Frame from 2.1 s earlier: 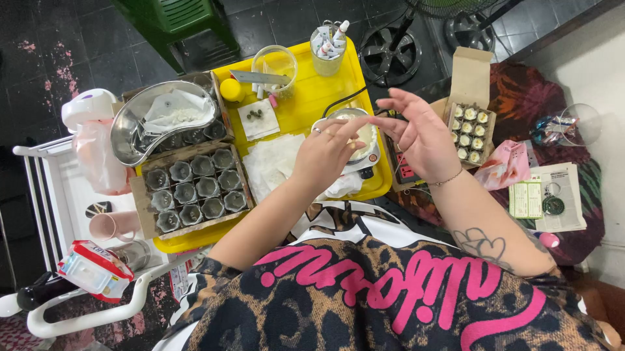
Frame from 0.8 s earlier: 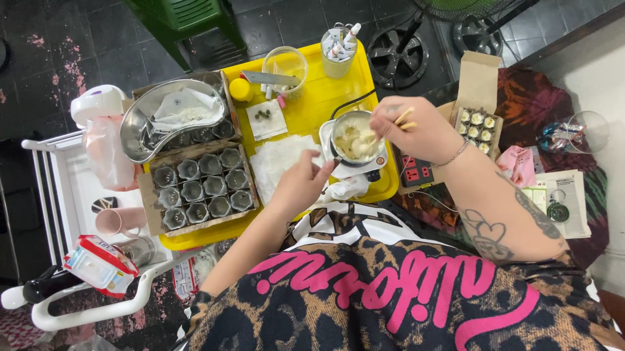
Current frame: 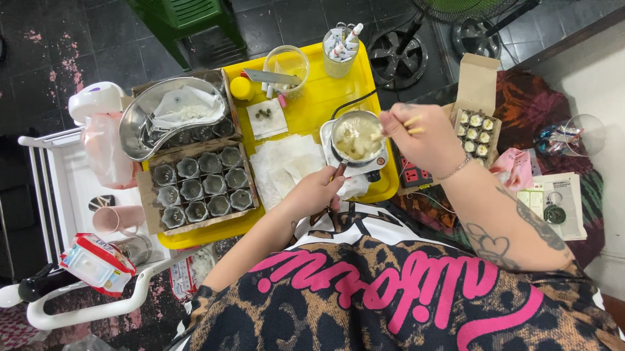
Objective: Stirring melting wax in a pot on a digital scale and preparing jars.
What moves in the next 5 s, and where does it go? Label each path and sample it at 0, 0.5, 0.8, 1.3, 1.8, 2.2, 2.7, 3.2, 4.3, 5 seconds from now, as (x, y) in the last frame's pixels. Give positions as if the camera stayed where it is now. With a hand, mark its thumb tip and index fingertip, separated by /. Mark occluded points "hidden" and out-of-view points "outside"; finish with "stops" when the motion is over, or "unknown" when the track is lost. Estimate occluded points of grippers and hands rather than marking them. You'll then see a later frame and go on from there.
pair of wooden chopsticks: (393, 131) (376, 127) (386, 120) (380, 132) (378, 133) (388, 109) (399, 115) (393, 129) (385, 125) (384, 135)
right hand: (382, 117)/(393, 130) (365, 113)/(367, 125) (371, 103)/(378, 94) (372, 114)/(377, 132) (362, 125)/(376, 127) (382, 90)/(387, 105) (404, 81)/(407, 110) (394, 99)/(393, 126) (377, 124)/(388, 127) (380, 136)/(382, 139)

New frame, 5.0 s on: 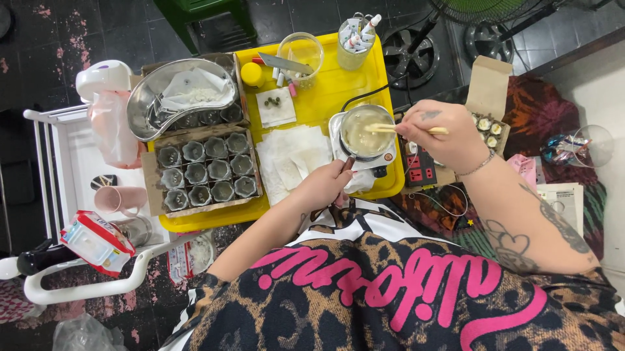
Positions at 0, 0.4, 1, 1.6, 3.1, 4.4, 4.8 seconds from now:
pair of wooden chopsticks: (404, 129) (398, 142) (414, 119) (347, 101) (398, 115) (372, 148) (409, 107)
right hand: (400, 129)/(402, 132) (394, 157)/(393, 154) (421, 99)/(419, 119) (324, 105)/(348, 103) (393, 91)/(398, 113) (360, 161)/(371, 153) (419, 78)/(412, 96)

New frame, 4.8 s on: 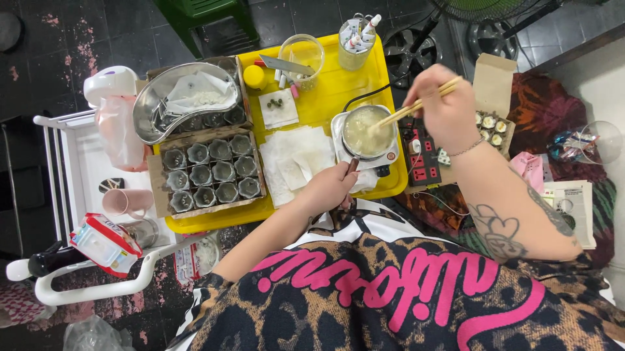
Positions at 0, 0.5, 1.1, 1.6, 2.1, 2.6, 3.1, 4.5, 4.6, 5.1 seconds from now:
pair of wooden chopsticks: (412, 107) (380, 106) (397, 129) (403, 113) (399, 137) (373, 116) (362, 119) (355, 123) stops
small steel pot with wooden handle: (368, 132) (368, 127) (366, 127) (367, 128) (368, 128) (388, 122) stops
left hand: (358, 174)/(352, 181) (364, 172)/(357, 182) (363, 173)/(356, 183) (361, 173)/(355, 182) (362, 173)/(355, 181) (350, 160)/(343, 151) (355, 125)/(356, 115) (348, 121)/(348, 114) stops
right hand: (422, 78)/(415, 96) (379, 98)/(382, 98) (403, 129)/(400, 122) (412, 113)/(409, 108) (407, 138)/(402, 131) (374, 117)/(376, 103) (364, 130)/(371, 119) (402, 171)/(404, 126) (402, 173)/(406, 129) (399, 163)/(425, 121)

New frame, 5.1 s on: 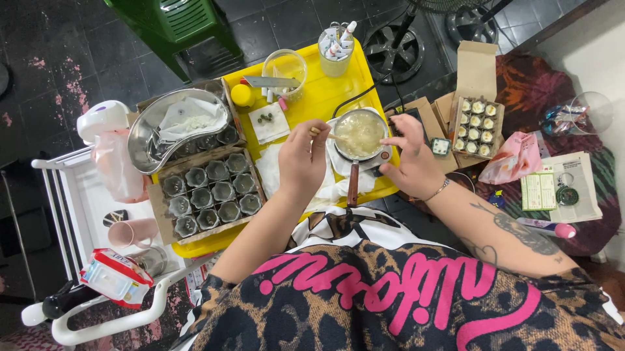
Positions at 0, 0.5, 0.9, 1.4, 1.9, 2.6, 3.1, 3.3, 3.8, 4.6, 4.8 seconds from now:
pair of wooden chopsticks: (330, 136) (329, 136) (327, 136) (328, 136) (331, 136) (332, 125) (345, 108) (354, 98) (354, 94) (350, 96) (349, 95)
small steel pot with wooden handle: (359, 136) (359, 136) (359, 136) (359, 136) (359, 136) (359, 136) (359, 136) (359, 136) (359, 136) (355, 110) (354, 111)
left hand: (325, 132)/(323, 127) (326, 133)/(323, 129) (324, 133)/(320, 128) (324, 134)/(320, 129) (326, 132)/(322, 128) (334, 127)/(332, 120) (349, 102)/(348, 93) (362, 92)/(363, 80) (364, 88)/(363, 78) (359, 88)/(358, 77) (358, 88)/(357, 78)
right hand: (380, 167)/(399, 122) (437, 125)/(428, 100) (367, 197)/(372, 167) (389, 187)/(399, 145) (448, 143)/(436, 113) (376, 180)/(379, 153) (358, 177)/(357, 165) (339, 165)/(348, 163) (335, 175)/(349, 153) (362, 169)/(367, 154) (367, 162)/(365, 149)

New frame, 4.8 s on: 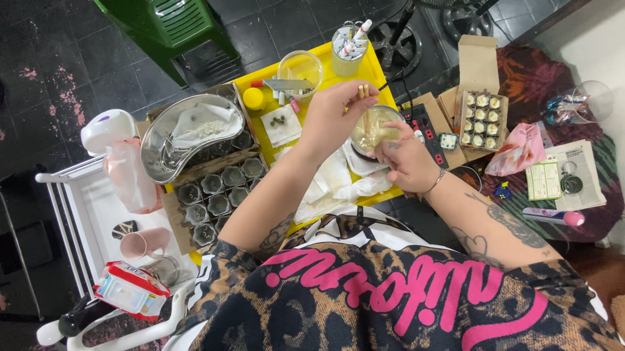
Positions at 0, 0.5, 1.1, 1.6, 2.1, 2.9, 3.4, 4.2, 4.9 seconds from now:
pair of wooden chopsticks: (365, 109) (360, 111) (349, 112) stops
small steel pot with wooden handle: (378, 132) (364, 135) stops
left hand: (374, 102)/(373, 92) (367, 104)/(366, 93) (353, 103)/(353, 98) (350, 102)/(350, 95) (350, 101)/(349, 96) (349, 101)/(347, 96) (348, 101)/(346, 96) (347, 101)/(345, 98) (351, 105)/(349, 100)
right hand: (386, 176)/(380, 161) (425, 152)/(408, 135) (394, 190)/(398, 159) (390, 206)/(375, 163) (384, 210)/(365, 164) (408, 182)/(405, 136) (396, 199)/(391, 161) (403, 186)/(408, 150) (376, 153)/(383, 127)

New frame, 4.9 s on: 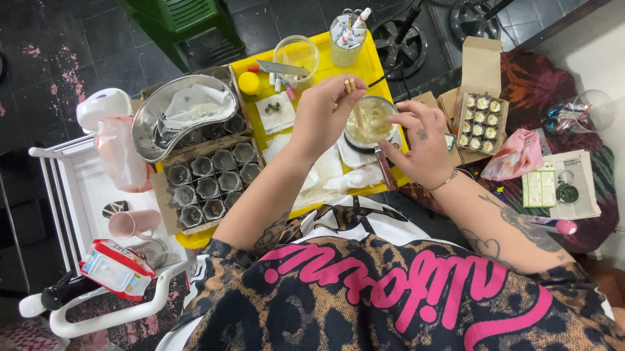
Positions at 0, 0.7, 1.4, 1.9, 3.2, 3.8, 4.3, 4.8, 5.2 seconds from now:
right hand: (383, 144)/(392, 118) (388, 215)/(360, 174) (388, 221)/(346, 185) (394, 200)/(383, 147) (404, 172)/(431, 140) (411, 167)/(418, 165) (431, 141)/(429, 146) (438, 138)/(459, 134) (416, 156)/(409, 157)

